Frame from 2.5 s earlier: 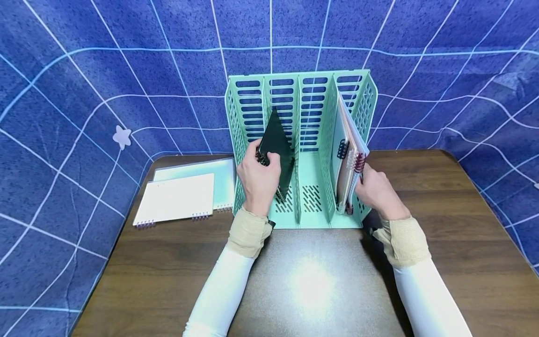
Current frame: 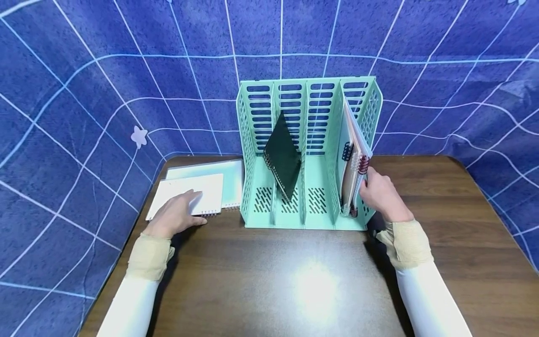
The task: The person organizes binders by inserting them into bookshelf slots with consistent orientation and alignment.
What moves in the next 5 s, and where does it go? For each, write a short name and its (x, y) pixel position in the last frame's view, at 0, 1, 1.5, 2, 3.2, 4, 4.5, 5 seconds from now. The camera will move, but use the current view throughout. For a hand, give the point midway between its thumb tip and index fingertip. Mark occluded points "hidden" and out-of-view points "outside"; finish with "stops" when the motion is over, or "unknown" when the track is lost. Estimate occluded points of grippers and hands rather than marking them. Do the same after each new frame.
pale purple ring binder: (186, 195) (188, 192) (188, 192) (188, 191) (183, 149) (219, 135) (259, 132) (287, 139)
left hand: (197, 205) (194, 212) (195, 202) (187, 195) (151, 156) (184, 145) (222, 142) (252, 148)

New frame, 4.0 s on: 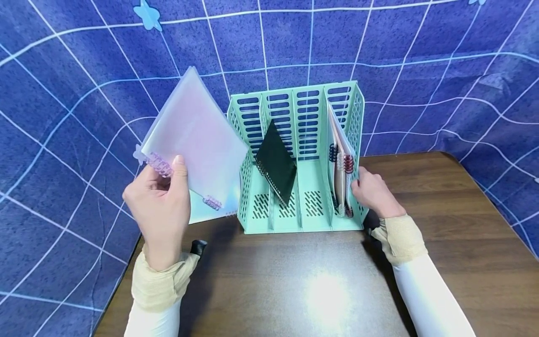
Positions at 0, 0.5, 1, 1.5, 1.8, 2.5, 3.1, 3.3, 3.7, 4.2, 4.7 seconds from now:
pale purple ring binder: (195, 142) (227, 137) (254, 142) (263, 149) (269, 152) (276, 156) (283, 159) (285, 161) (285, 162) (286, 164) (283, 167)
left hand: (174, 156) (208, 150) (238, 154) (250, 160) (254, 162) (266, 166) (271, 161) (273, 161) (274, 163) (274, 164) (275, 168)

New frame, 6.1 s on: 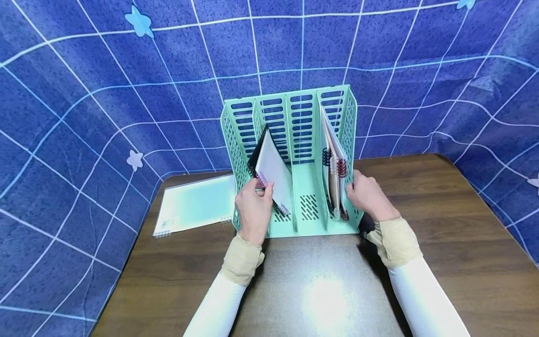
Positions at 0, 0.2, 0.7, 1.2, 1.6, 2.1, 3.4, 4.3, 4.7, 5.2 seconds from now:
light blue "freedom" ring binder: (197, 204) (197, 204) (197, 204) (197, 204) (197, 204) (197, 204) (193, 205) (198, 176) (194, 184) (171, 152)
left hand: (263, 184) (262, 184) (258, 188) (220, 178) (210, 198) (223, 213) (211, 213) (182, 186) (164, 174) (133, 168)

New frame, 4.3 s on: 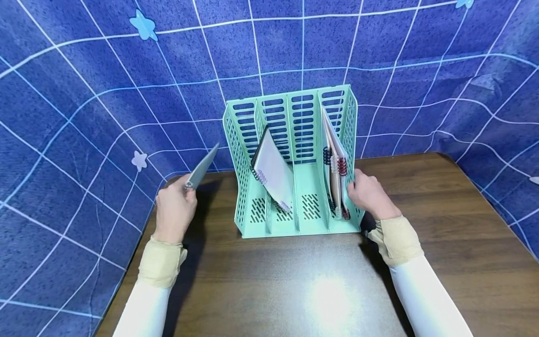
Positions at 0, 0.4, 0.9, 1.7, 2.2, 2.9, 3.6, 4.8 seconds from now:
light blue "freedom" ring binder: (200, 171) (196, 180) (175, 150) (159, 118) (206, 121) (263, 143) (274, 151) (282, 154)
left hand: (185, 186) (168, 173) (138, 167) (118, 162) (170, 151) (232, 144) (247, 145) (254, 152)

